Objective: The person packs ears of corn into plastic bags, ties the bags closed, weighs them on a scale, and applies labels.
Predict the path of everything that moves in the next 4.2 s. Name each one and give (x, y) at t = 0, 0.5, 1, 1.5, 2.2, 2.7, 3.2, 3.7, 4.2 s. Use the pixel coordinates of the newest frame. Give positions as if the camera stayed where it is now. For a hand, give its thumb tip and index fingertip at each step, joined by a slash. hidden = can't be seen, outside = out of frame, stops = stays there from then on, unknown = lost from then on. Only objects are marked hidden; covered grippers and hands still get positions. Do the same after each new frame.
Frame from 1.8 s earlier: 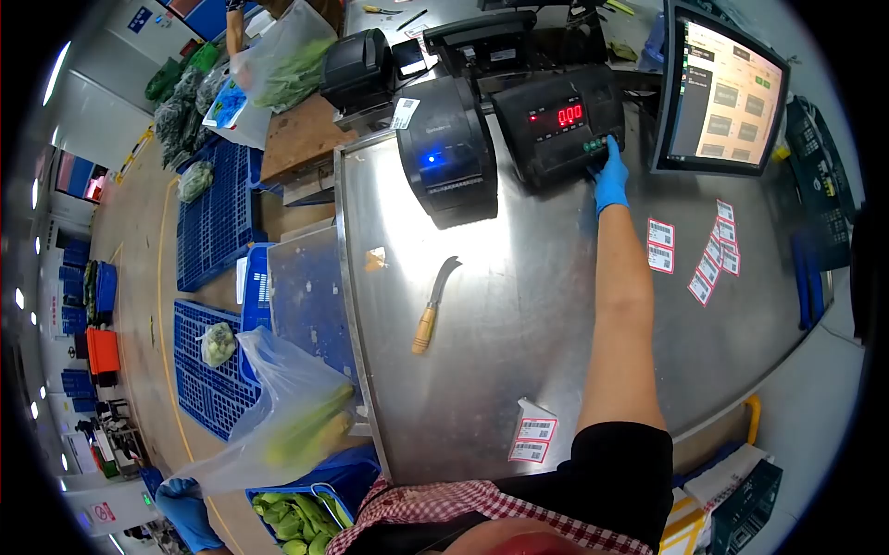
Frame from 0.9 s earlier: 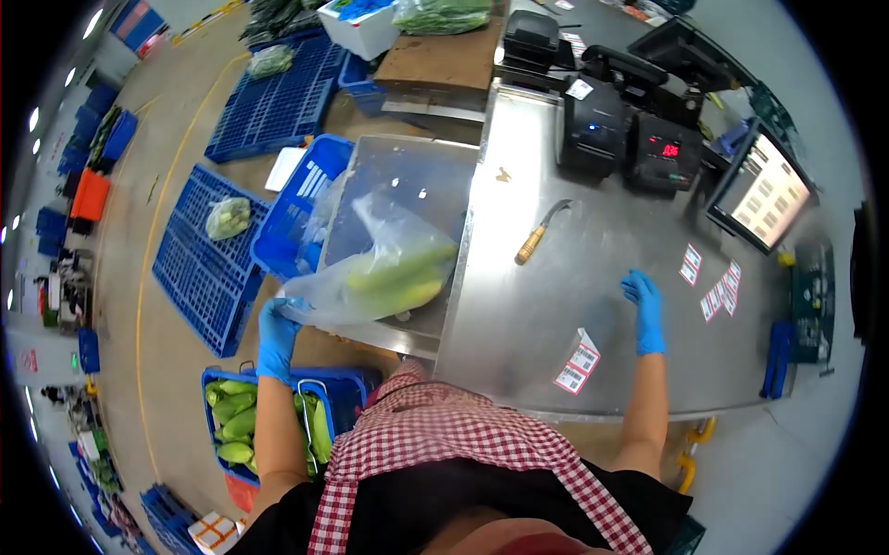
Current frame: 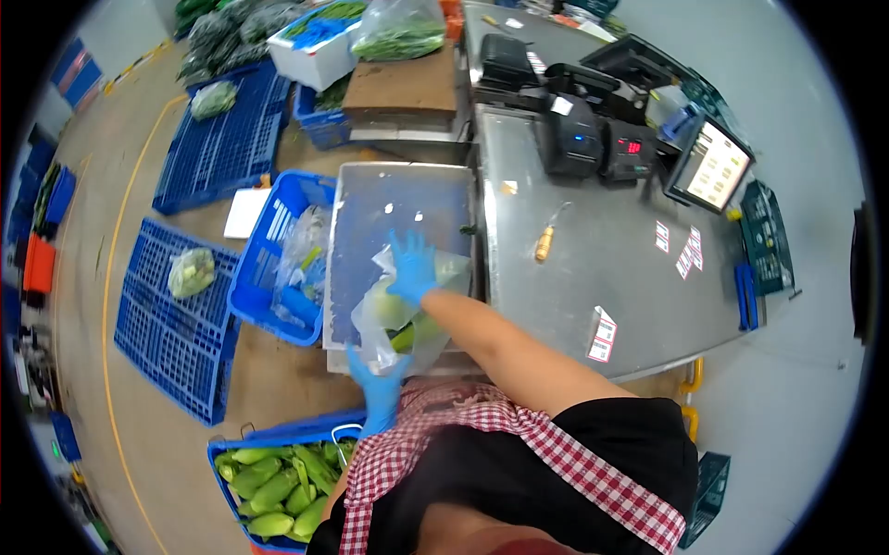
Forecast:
strip of red-bordered labels: (601, 336) (601, 336) (601, 336) (601, 336) (601, 336) (601, 336) (601, 336) (604, 336) (520, 338)
red-bordered barcode sticker: (604, 332) (604, 332) (604, 332) (604, 332) (604, 332) (604, 332) (604, 332) (605, 333) (520, 325)
left hand: (400, 358)/(352, 343) (366, 341)/(379, 333) (423, 293)/(425, 264) (378, 305)/(387, 310) (353, 302)/(360, 289) (402, 306)/(399, 315) (371, 335)/(376, 329) (442, 335)/(444, 325) (513, 345)/(514, 337)
right hand: (393, 277)/(400, 228) (478, 306)/(461, 316) (407, 291)/(408, 283) (439, 272)/(438, 275) (455, 274)/(445, 273) (429, 285)/(430, 283) (440, 294)/(442, 286) (599, 342)/(601, 344) (551, 336)/(557, 314)

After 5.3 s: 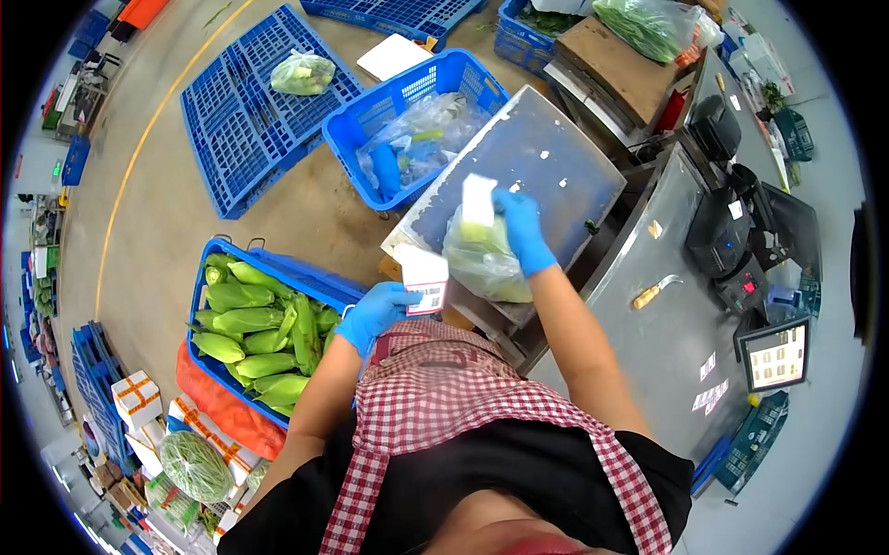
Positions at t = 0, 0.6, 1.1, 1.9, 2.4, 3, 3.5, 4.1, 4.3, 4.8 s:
clear plastic bag of corn: (489, 257) (489, 247) (408, 181) (247, 103) stops
strip of red-bordered labels: (424, 282) (389, 298) (359, 321) (391, 307) (413, 319) (424, 308) (459, 308) (607, 352) stops
red-bordered barcode sticker: (478, 200) (484, 222) hidden hidden hidden hidden hidden hidden hidden hidden
small green leaf scrap: (592, 226) (592, 226) (592, 226) (592, 226) (592, 227) (486, 127) hidden hidden hidden hidden
left hand: (419, 296)/(429, 293) (380, 300)/(388, 297) (352, 325)/(360, 319) (387, 313)/(393, 306) (415, 323)/(415, 318) (424, 311)/(429, 307) (461, 314)/(465, 310) (533, 375)/(536, 370) (514, 389)/(516, 384) (568, 466)/(575, 454)
right hand: (496, 195)/(492, 203) (491, 283)/(497, 240) (386, 127)/(380, 119) (498, 280)/(492, 278) (579, 231)/(596, 214) (483, 156)/(483, 148) (489, 324)/(476, 328) (614, 359)/(621, 344) (634, 377)/(639, 375) (587, 466)/(587, 462)

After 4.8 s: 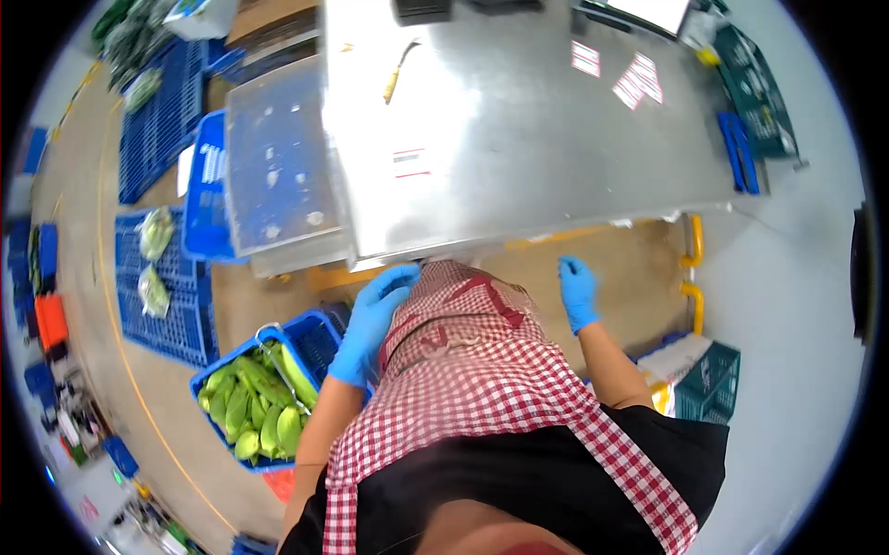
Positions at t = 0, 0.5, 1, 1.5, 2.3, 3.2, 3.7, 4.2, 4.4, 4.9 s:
clear plastic bag: hidden hidden hidden (566, 234) (573, 471) outside outside outside outside outside
ear of corn in green husk: hidden hidden hidden hidden (387, 515) (387, 515) (387, 515) (397, 521) (385, 547) (460, 529)
left hand: (407, 291)/(413, 270) (740, 366)/(783, 323) (608, 303)/(600, 298) (622, 352)/(614, 346) (594, 467)/(572, 468) outside outside outside stops
right hand: (560, 266)/(558, 263) (612, 272)/(612, 276) (607, 226)/(605, 214) (580, 232)/(585, 232) (598, 451)/(591, 447) outside outside (392, 509)/(376, 514) (383, 552)/(387, 544) (447, 525)/(443, 530)

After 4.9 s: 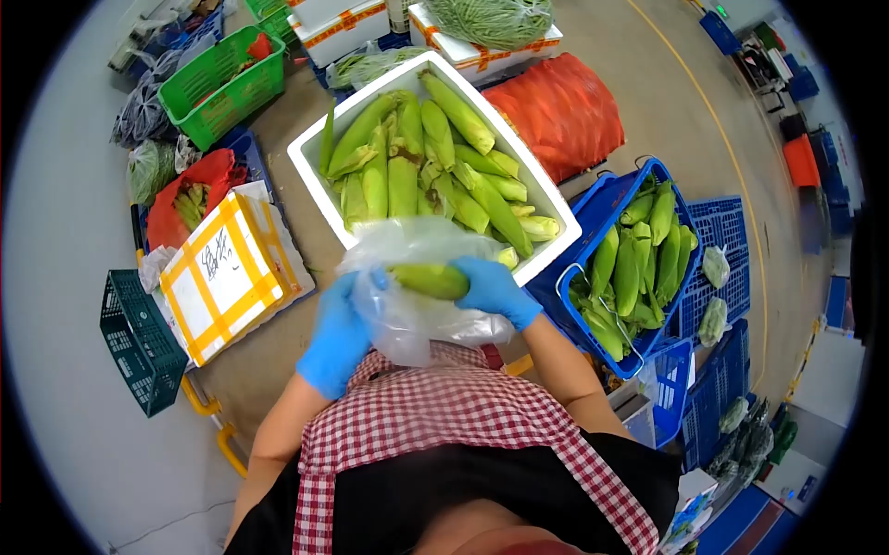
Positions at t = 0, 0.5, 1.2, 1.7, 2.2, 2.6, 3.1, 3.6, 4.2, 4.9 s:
clear plastic bag: (421, 289) (416, 283) (393, 272) (370, 274) (389, 275) (375, 256) (395, 248) (386, 245) (371, 252) (364, 220)
ear of corn in green husk: (429, 280) (431, 275) (408, 269) (397, 266) (411, 272) hidden hidden hidden hidden hidden
ear of corn in green husk: (493, 208) (480, 190) (443, 261) (434, 260) (423, 258) hidden hidden hidden hidden hidden
ear of corn in green husk: (403, 189) (403, 189) (403, 189) (398, 197) (442, 174) (410, 266) (416, 222) (412, 221) (383, 220) (376, 205)
ear of corn in green husk: (438, 133) (438, 133) (438, 133) (438, 133) (438, 133) (438, 133) (432, 132) (418, 255) (389, 265) (381, 240)
ear of corn in green husk: (375, 178) (375, 178) (375, 178) (375, 178) (375, 178) (375, 178) (375, 178) (375, 178) (368, 181) (473, 185)
left hand: (362, 276)/(378, 265) (346, 277)/(356, 280) (324, 246)/(338, 246) (328, 259)/(311, 244) (321, 253)/(330, 245) (315, 222)/(329, 214) (376, 298)/(372, 245) (304, 205)/(323, 197) (326, 256)/(340, 262) (303, 212)/(329, 192)
right hand: (459, 297)/(455, 268) (494, 210)/(506, 196) (425, 256)/(426, 250) (388, 204)/(408, 195) (451, 184)/(445, 158) (428, 264)/(416, 241) (431, 130)/(429, 138) (445, 288)/(445, 262) (366, 175)/(377, 184) (467, 206)/(468, 188)

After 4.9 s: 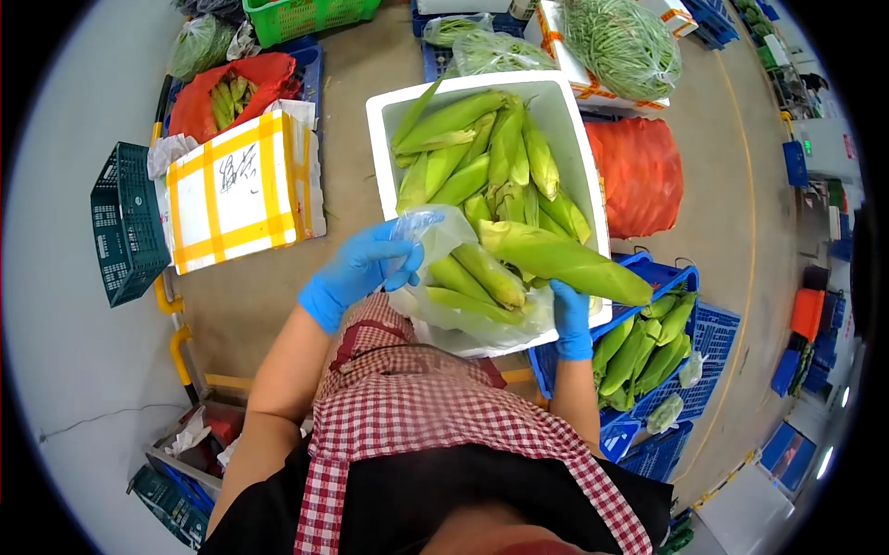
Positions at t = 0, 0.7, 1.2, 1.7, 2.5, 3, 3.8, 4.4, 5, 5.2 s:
clear plastic bag: (469, 284) (452, 248) (452, 247) (475, 263) (487, 257) (476, 270) (474, 266) (474, 272) (480, 270) (480, 264)
ear of corn in green husk: (489, 275) (456, 193) (463, 200) (493, 225) (521, 226) hidden hidden hidden hidden hidden
ear of corn in green husk: (563, 261) (455, 286) (454, 256) (474, 280) hidden hidden hidden hidden hidden hidden
ear of corn in green husk: (506, 146) (506, 146) (509, 140) (476, 263) (485, 254) hidden hidden hidden hidden hidden
ear of corn in green husk: (540, 157) (540, 157) (540, 157) (540, 157) (470, 316) (476, 286) (472, 280) hidden hidden hidden
ear of corn in green husk: hidden hidden hidden hidden (564, 185) (545, 201) (503, 171) (552, 223) (508, 197) (513, 188)
ear of corn in green husk: hidden hidden hidden hidden hidden (521, 244) (508, 215) (482, 272) (497, 264) (493, 263)
ear of corn in green husk: hidden hidden hidden hidden hidden hidden (555, 226) (555, 226) (551, 232) (547, 257)
left hand: (404, 246)/(434, 221) (387, 246)/(416, 205) (380, 224)/(414, 188) (414, 238)/(436, 197) (410, 218)/(443, 182) (392, 246)/(423, 204) (402, 275)/(434, 232) (411, 258)/(445, 205) (396, 272)/(426, 222) (410, 245)/(435, 192)
right hand: (549, 282)/(555, 259) (486, 298)/(481, 284) (516, 145)/(502, 148) (538, 202)/(545, 199) (521, 313)/(521, 293) (539, 208)/(535, 208) (508, 242)/(526, 224) (500, 322)/(515, 283) (543, 241)/(551, 236) (537, 293)/(543, 265)

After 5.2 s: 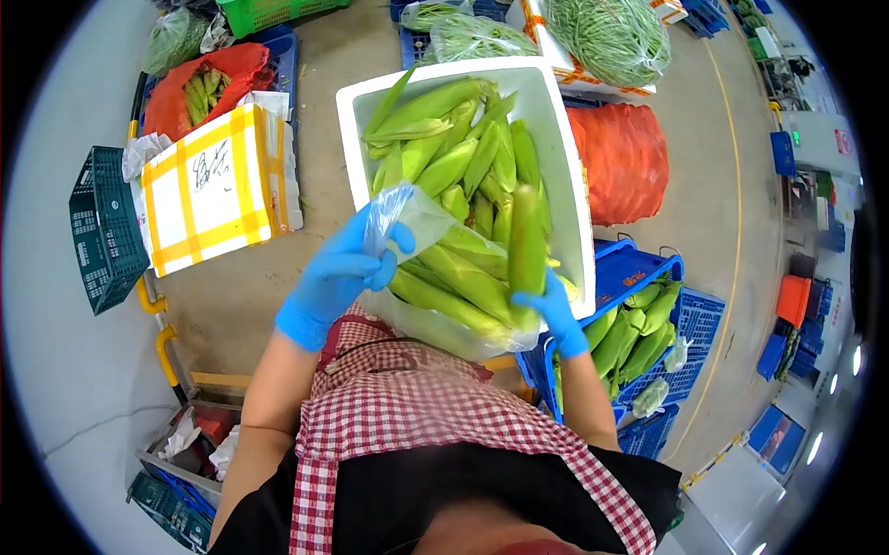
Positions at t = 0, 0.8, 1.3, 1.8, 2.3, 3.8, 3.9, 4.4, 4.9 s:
clear plastic bag: (451, 277) (427, 266) (449, 293) (429, 284) (430, 283) (487, 436) (504, 499) outside outside
ear of corn in green husk: (465, 280) (441, 251) hidden hidden hidden hidden hidden hidden hidden
ear of corn in green husk: (446, 168) (441, 172) (513, 254) (436, 294) (434, 298) hidden hidden hidden hidden
ear of corn in green husk: (383, 180) (383, 180) (383, 180) (383, 180) (468, 166) (510, 450) (516, 525) outside outside
left hand: (374, 263)/(403, 199) (364, 278)/(399, 231) (376, 271)/(406, 212) (366, 293)/(397, 249) (362, 300)/(396, 261) (431, 371)/(479, 354) (466, 462)/(545, 415) unknown
right hand: (516, 294)/(522, 262) (439, 154)/(444, 161) (504, 296)/(505, 244) (450, 159)/(442, 168) (482, 154)/(475, 152) (601, 463)/(586, 471) (604, 517)/(589, 525) outside outside

